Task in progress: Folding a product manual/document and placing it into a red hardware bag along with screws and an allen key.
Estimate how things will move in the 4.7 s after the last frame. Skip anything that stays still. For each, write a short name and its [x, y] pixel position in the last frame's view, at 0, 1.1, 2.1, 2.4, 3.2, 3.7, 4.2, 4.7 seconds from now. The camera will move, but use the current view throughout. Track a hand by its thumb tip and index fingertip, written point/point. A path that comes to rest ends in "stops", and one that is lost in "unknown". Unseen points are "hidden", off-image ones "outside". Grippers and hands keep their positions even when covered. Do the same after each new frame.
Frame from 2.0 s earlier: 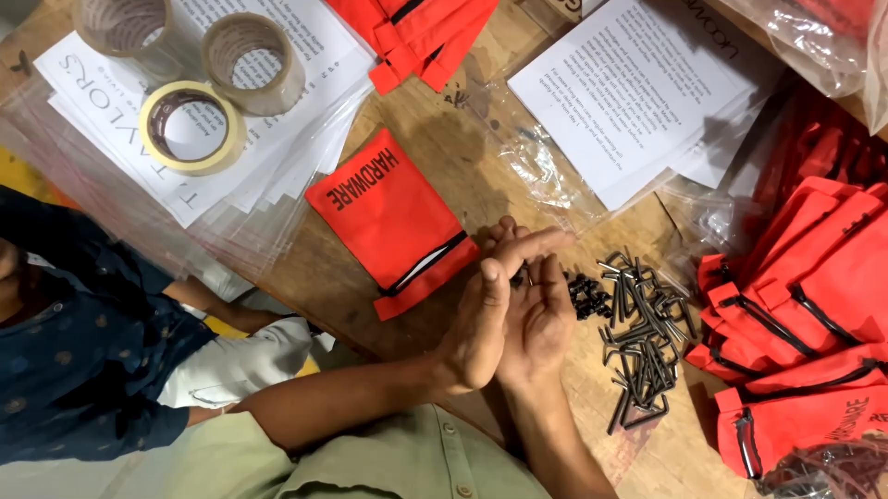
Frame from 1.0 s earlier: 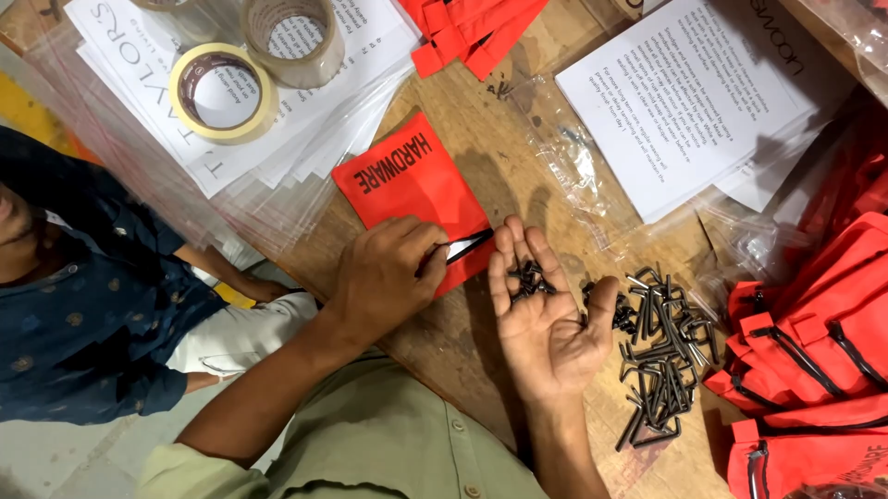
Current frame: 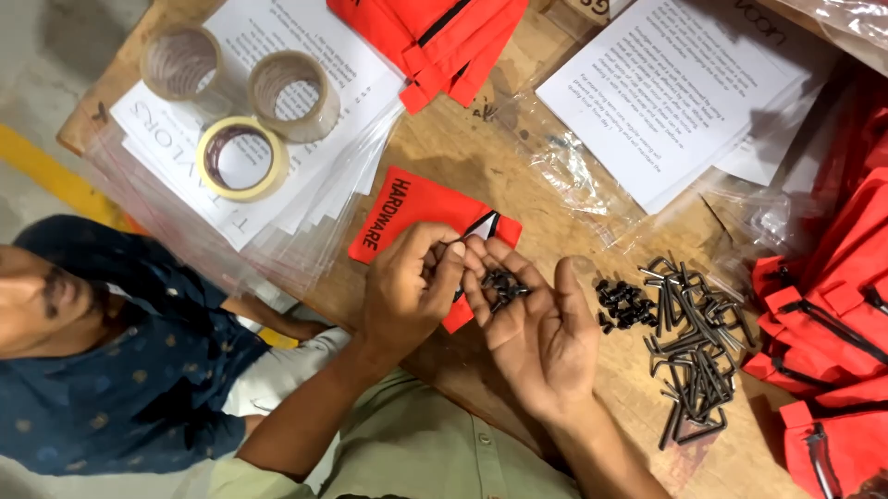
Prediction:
red hardware zipper pouch: [433, 238] [441, 204] [431, 207] [425, 207] [427, 208] [426, 243] outside outside
left hand: [460, 244]/[457, 240] [424, 254]/[434, 225] [414, 276]/[409, 233] [420, 295]/[413, 246] [405, 309]/[416, 300] [416, 295]/[371, 308] [420, 265]/[372, 262] [427, 253]/[396, 222]
right hand: [572, 255]/[488, 242] [479, 224]/[460, 220] [448, 297]/[426, 277] [444, 275]/[434, 262] [522, 212]/[515, 209] [492, 256]/[470, 205] outside outside

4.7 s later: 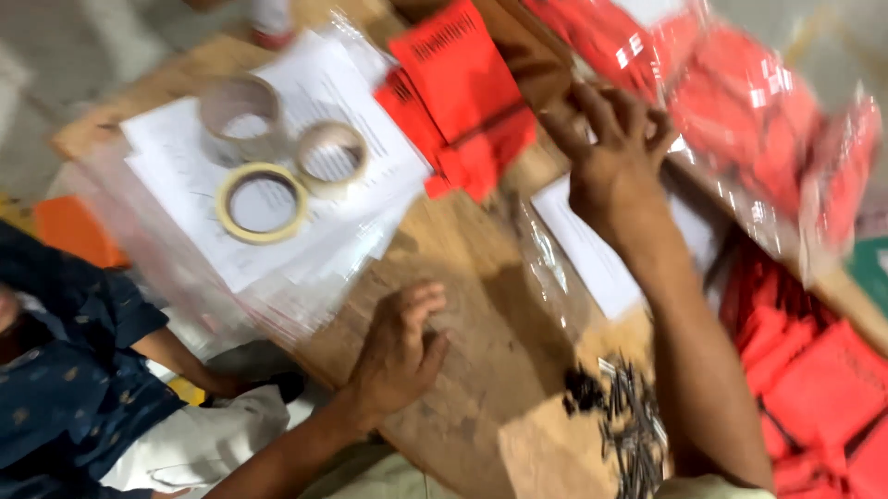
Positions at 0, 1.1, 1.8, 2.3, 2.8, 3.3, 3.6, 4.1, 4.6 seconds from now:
white printed manual sheet: [610, 249] [610, 249] [649, 214] [655, 209] [654, 204] [644, 220] stops
left hand: [448, 333]/[438, 303] [536, 387]/[546, 379] [527, 392]/[542, 383] [528, 394]/[543, 384] [528, 391]/[542, 382] [522, 394]/[538, 386] stops
right hand: [595, 164]/[545, 119] [588, 363]/[589, 333] [569, 268]/[587, 235] [595, 256]/[595, 251] [596, 246]/[591, 233] [567, 218]/[566, 210] [575, 217]/[562, 187] [552, 212]/[568, 186] [563, 203]/[567, 191]

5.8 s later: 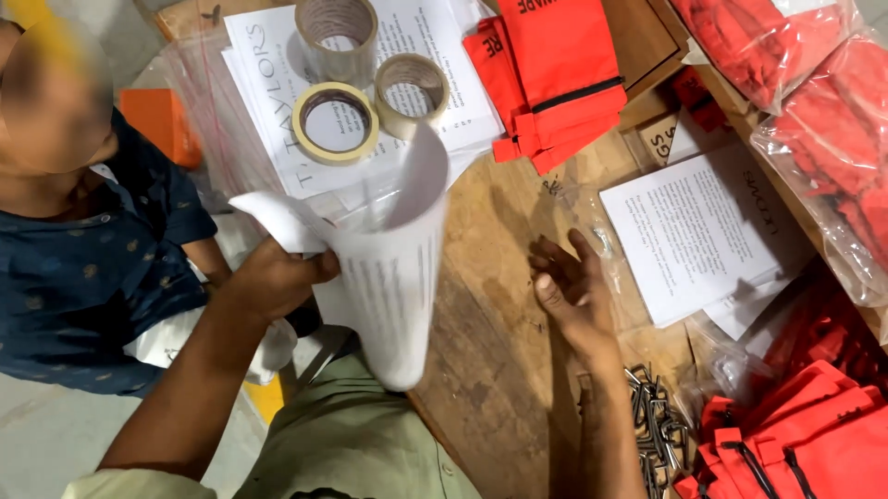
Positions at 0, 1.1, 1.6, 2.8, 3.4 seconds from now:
white printed manual sheet: [388, 256] [494, 264] [465, 258] [463, 268] [452, 277]
left hand: [335, 262]/[341, 238] [419, 249]/[426, 245] [417, 241]/[428, 217] [421, 243]/[438, 222] [416, 247]/[427, 230]
right hand: [537, 283]/[566, 231] [631, 292]/[587, 270] [501, 308]/[506, 263] [467, 336]/[441, 286] [451, 277]/[479, 219]

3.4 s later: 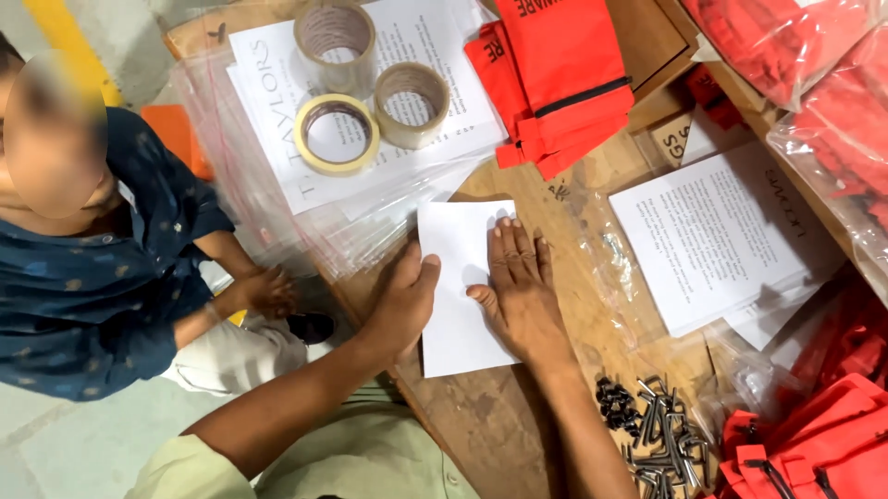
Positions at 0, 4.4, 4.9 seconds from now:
left hand: [432, 258]/[444, 240] [446, 311]/[455, 292] [458, 323]/[465, 307]

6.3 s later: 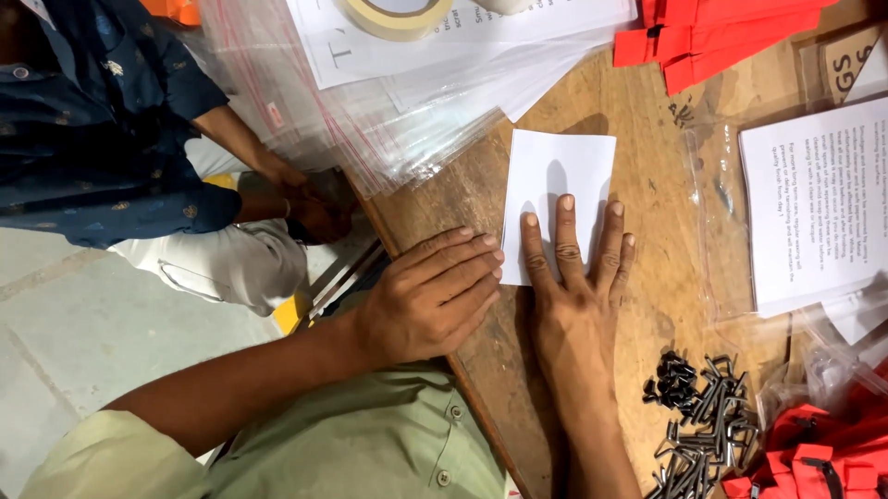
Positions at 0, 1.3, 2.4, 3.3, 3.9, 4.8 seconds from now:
white printed manual sheet: [558, 208] [569, 226] [550, 217] [566, 277] [654, 186] [612, 113]
left hand: [490, 295]/[495, 272] [554, 319]/[552, 289] [554, 271]/[526, 238] [540, 220]/[539, 229] [601, 202]/[639, 169] [576, 155]/[601, 115]
right hand: [543, 278]/[526, 216] [578, 347]/[601, 302] [558, 333]/[586, 288] [662, 306]/[692, 294] [740, 436]/[791, 434] [849, 385]/[875, 383]

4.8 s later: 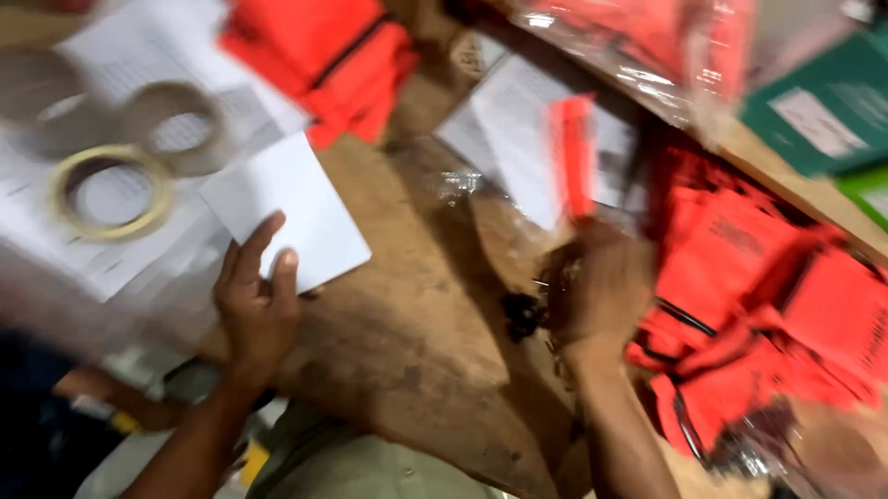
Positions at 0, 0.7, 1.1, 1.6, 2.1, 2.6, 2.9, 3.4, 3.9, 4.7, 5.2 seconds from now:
white printed manual sheet: [289, 215] [465, 273] [466, 331] [427, 340] [413, 358] [424, 356] [423, 341] [427, 331] [419, 338] [416, 291] [416, 291]
red hardware zipper pouch: [573, 164] [323, 270] [351, 268] [347, 271] [359, 263] [380, 274] [370, 271] [379, 297] [374, 316] [361, 266] [363, 256]
left hand: [291, 254]/[282, 221] [407, 337]/[388, 277] [384, 303]/[374, 295] [386, 309]/[376, 290] [407, 297]/[414, 274] [412, 322]/[433, 302] [402, 317]/[420, 294] [416, 329]/[434, 311] [411, 328]/[426, 315] [400, 297]/[408, 279] [401, 298]/[406, 273]
right hand: [565, 248]/[570, 237] [476, 304]/[464, 300] [477, 354]/[469, 356] [441, 360]/[430, 356] [415, 375]/[408, 385] [421, 363]/[418, 372] [430, 363]/[426, 357] [428, 342]/[447, 339] [415, 352]/[425, 321] [544, 337]/[555, 316] [589, 291]/[596, 277]

